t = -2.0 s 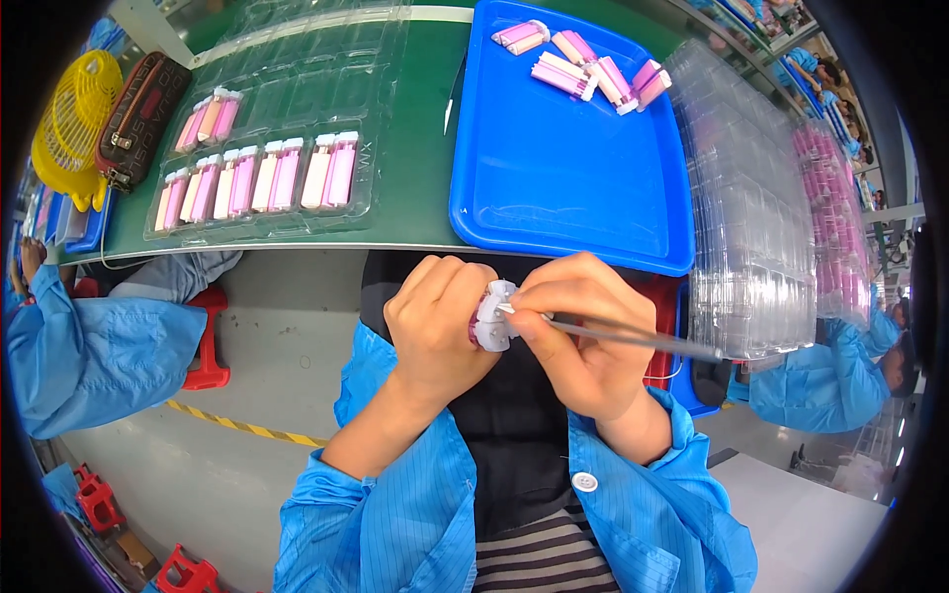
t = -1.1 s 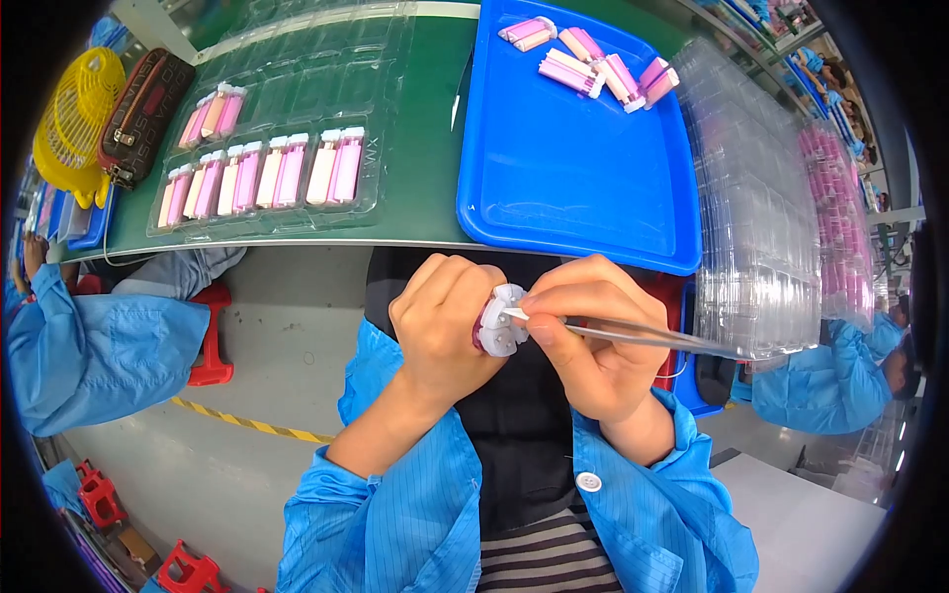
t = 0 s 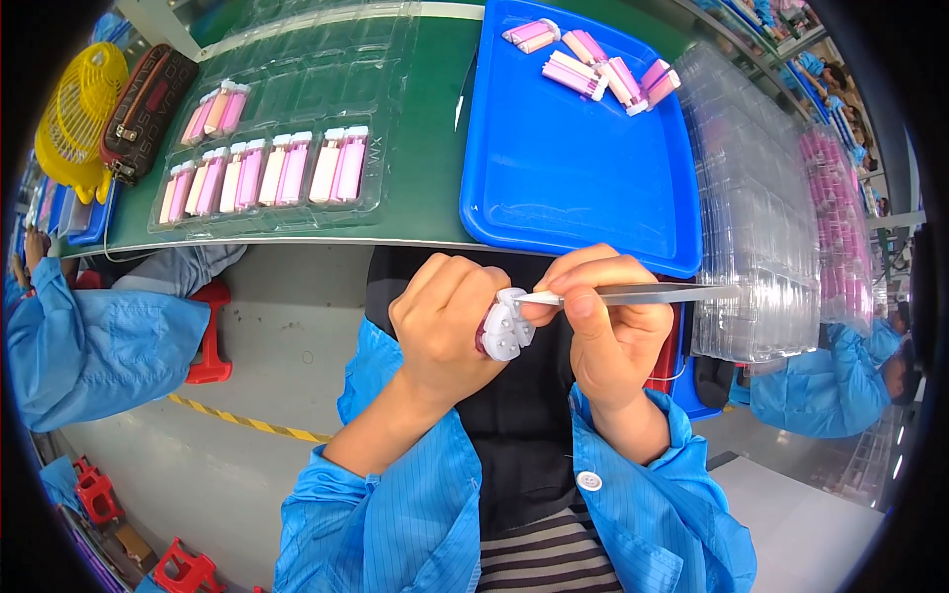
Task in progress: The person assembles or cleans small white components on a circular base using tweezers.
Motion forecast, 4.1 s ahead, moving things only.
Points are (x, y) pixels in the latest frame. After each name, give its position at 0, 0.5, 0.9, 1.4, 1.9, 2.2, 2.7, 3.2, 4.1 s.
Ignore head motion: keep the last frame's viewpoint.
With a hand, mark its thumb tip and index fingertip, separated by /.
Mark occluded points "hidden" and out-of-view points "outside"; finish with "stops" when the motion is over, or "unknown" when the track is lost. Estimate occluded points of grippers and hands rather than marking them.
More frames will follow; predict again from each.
metal tweezers with white tips: (629, 295) (633, 294) (646, 293) (646, 300) (643, 299) (639, 302) (636, 298) (641, 310) hidden
right hand: (578, 293)/(562, 284) (546, 298)/(551, 283) (564, 303)/(563, 288) (560, 310)/(558, 292) (556, 301)/(558, 289) (547, 301)/(552, 289) (576, 296)/(565, 283) (558, 303)/(558, 295) unknown

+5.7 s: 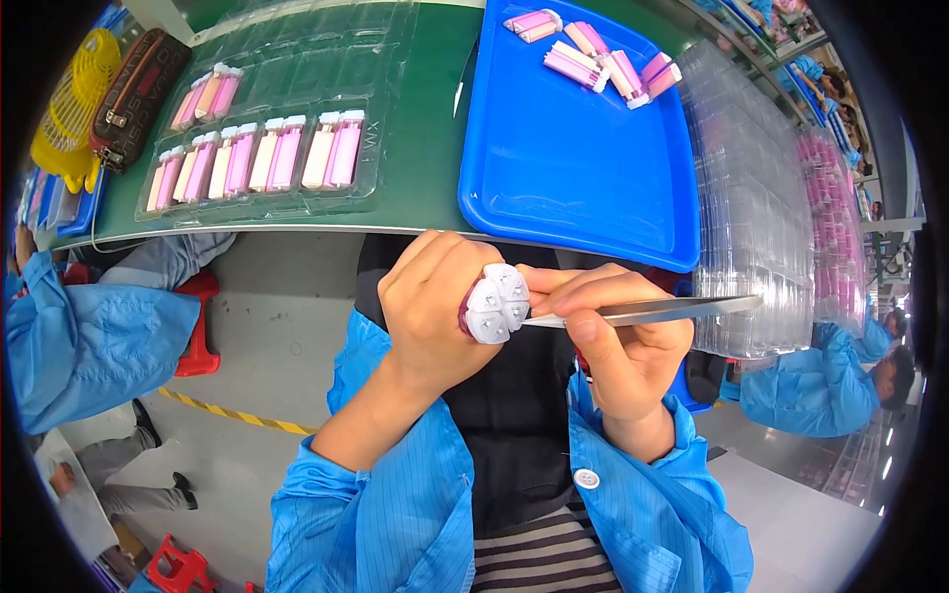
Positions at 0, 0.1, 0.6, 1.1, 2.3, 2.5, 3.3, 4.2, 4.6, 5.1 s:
metal tweezers with white tips: (644, 311) (644, 310) (640, 305) (638, 305) (638, 309) (638, 312) (622, 357) (624, 364) (636, 339) (700, 322)
pink and cream bundle with white round cap: (495, 304) (496, 303) (495, 302) (496, 300) (492, 306) (492, 305) (484, 310) (489, 311) (490, 303) (434, 198)
left hand: (517, 272)/(497, 268) (516, 271)/(496, 267) (510, 270)/(494, 267) (506, 266)/(489, 260) (509, 255)/(494, 265) (510, 253)/(492, 264) (506, 257)/(488, 268) (506, 260)/(489, 271) (512, 257)/(495, 263) (441, 185)/(424, 168)
right hand: (558, 318)/(556, 300) (563, 315)/(558, 301) (566, 311)/(562, 296) (555, 311)/(553, 295) (579, 302)/(567, 292) (587, 301)/(563, 300) (543, 346)/(549, 310) (550, 345)/(554, 317) (577, 325)/(571, 298) (673, 316)/(670, 239)

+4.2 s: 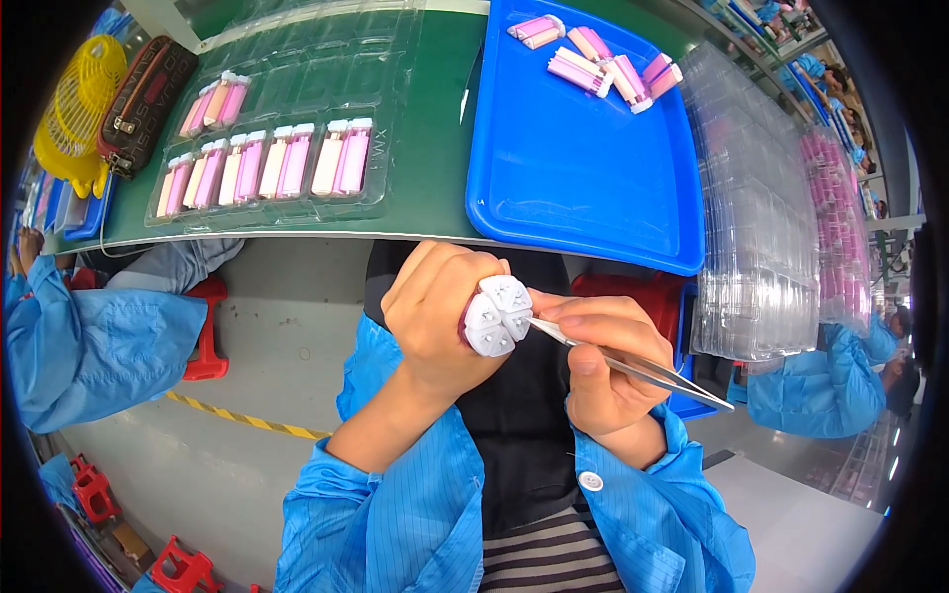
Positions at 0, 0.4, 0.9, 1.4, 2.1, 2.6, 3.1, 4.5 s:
metal tweezers with white tips: (630, 365) (642, 339) (705, 322) (718, 255) (647, 241) (642, 264) (690, 266) (628, 234)
pink and cream bundle with white round cap: (497, 314) (499, 305) (435, 198) (365, 60) (362, 69) stops
pink and cream bundle with white round cap: (642, 85) (642, 85) (642, 85) (642, 85) (642, 85) (642, 85) (629, 92) (587, 200)
left hand: (514, 263)/(497, 274) (519, 261)/(502, 267) (449, 190)/(432, 173) (379, 59)/(325, 48) unknown
right hand: (557, 346)/(561, 319) (583, 327)/(578, 300) (679, 317)/(674, 240) (699, 235)/(687, 203) (597, 226)/(607, 204) (586, 243)/(597, 219) (670, 234)/(665, 212) (598, 234)/(605, 187)

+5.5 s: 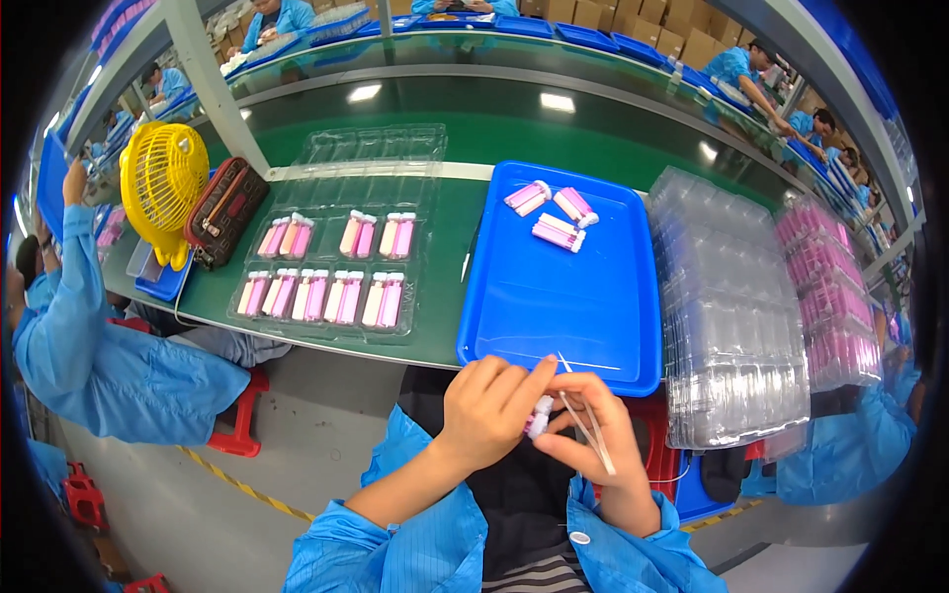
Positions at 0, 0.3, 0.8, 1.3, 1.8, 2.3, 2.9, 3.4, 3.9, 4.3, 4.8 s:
metal tweezers with white tips: (586, 420) (629, 381) (596, 406) (570, 412) (571, 413) (572, 415) (575, 417) (568, 422) (574, 419) (573, 427) (572, 410)
pink and cream bundle with white round cap: (537, 415) (501, 407) (508, 420) (507, 438) (509, 441) (507, 443) (514, 446) (517, 454) (517, 452) (514, 442) (514, 436)
left hand: (537, 393)/(549, 365) (534, 403)/(517, 394) (535, 451)/(520, 429) (522, 484)/(531, 450) (520, 486)/(527, 454) (519, 488)/(528, 456) (519, 491)/(529, 463) (520, 500)/(528, 471) (524, 497)/(523, 470) (524, 475)/(528, 450) (524, 466)/(524, 443)
right hand: (541, 430)/(550, 383) (635, 365)/(596, 351) (579, 418)/(559, 396) (523, 451)/(522, 433) (523, 445)/(525, 433) (528, 445)/(528, 433) (524, 456)/(526, 439) (524, 456)/(523, 443) (523, 450)/(525, 439) (517, 454)/(518, 443) (528, 425)/(525, 418)

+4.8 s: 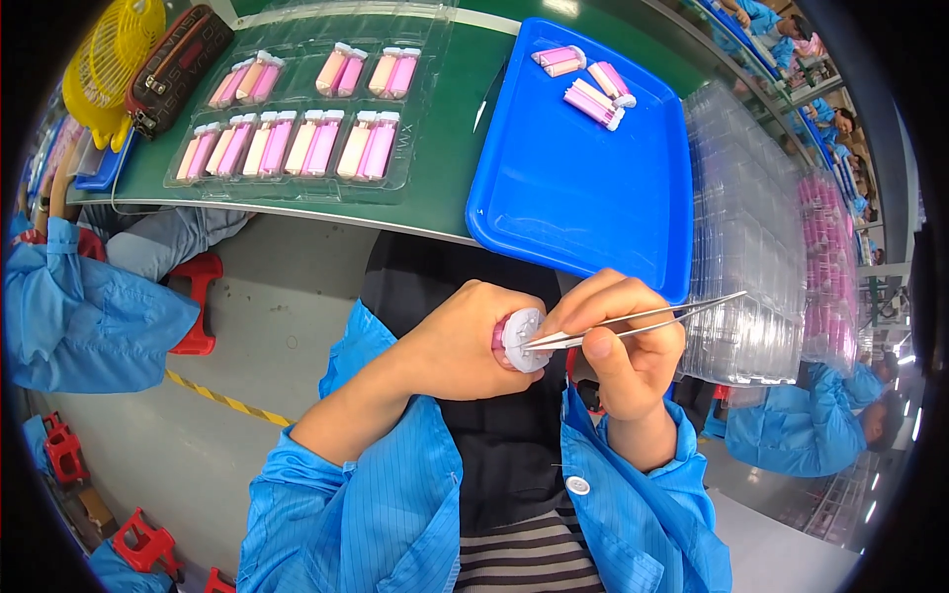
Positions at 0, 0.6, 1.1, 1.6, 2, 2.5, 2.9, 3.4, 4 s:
metal tweezers with white tips: (635, 322) (636, 325) (638, 331) (634, 341) (635, 346) (634, 342) (635, 325) (628, 378) (632, 321)
left hand: (539, 382)/(539, 351) (540, 387)/(542, 352) (538, 394)/(546, 357) (535, 390)/(538, 360) (533, 397)/(540, 364) (534, 400)/(545, 367) (541, 388)/(542, 356) (534, 349)/(525, 327) (545, 325)/(524, 309)
right hand: (574, 334)/(567, 323) (573, 340)/(569, 332) (567, 348)/(572, 340) (561, 359)/(565, 340) (570, 365)/(566, 345) (573, 365)/(569, 344) (586, 336)/(574, 327) (533, 361)/(556, 344) (579, 321)/(572, 306)

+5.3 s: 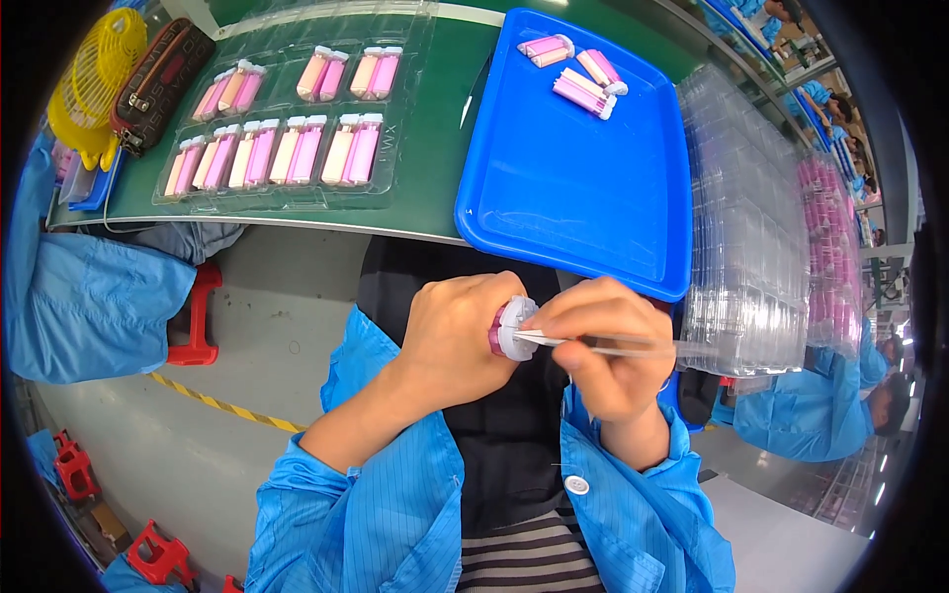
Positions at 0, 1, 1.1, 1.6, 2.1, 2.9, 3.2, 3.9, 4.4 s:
metal tweezers with white tips: (623, 345) (633, 336) (635, 333) (632, 366) (635, 338) (634, 336) (635, 337) (631, 325) (630, 319)
left hand: (525, 334)/(517, 316) (535, 351)/(528, 329) (535, 346)/(527, 325) (524, 322)/(518, 307) (528, 310)/(518, 297) (525, 315)/(517, 302) (526, 321)/(521, 305) (524, 303)/(512, 298) (520, 302)/(508, 294)
right hand: (540, 348)/(551, 325) (569, 345)/(568, 324) (571, 336)/(571, 319) (536, 342)/(554, 323) (583, 334)/(569, 312) (562, 341)/(565, 320) (561, 339)/(565, 320) (579, 324)/(568, 305) (595, 318)/(569, 304)

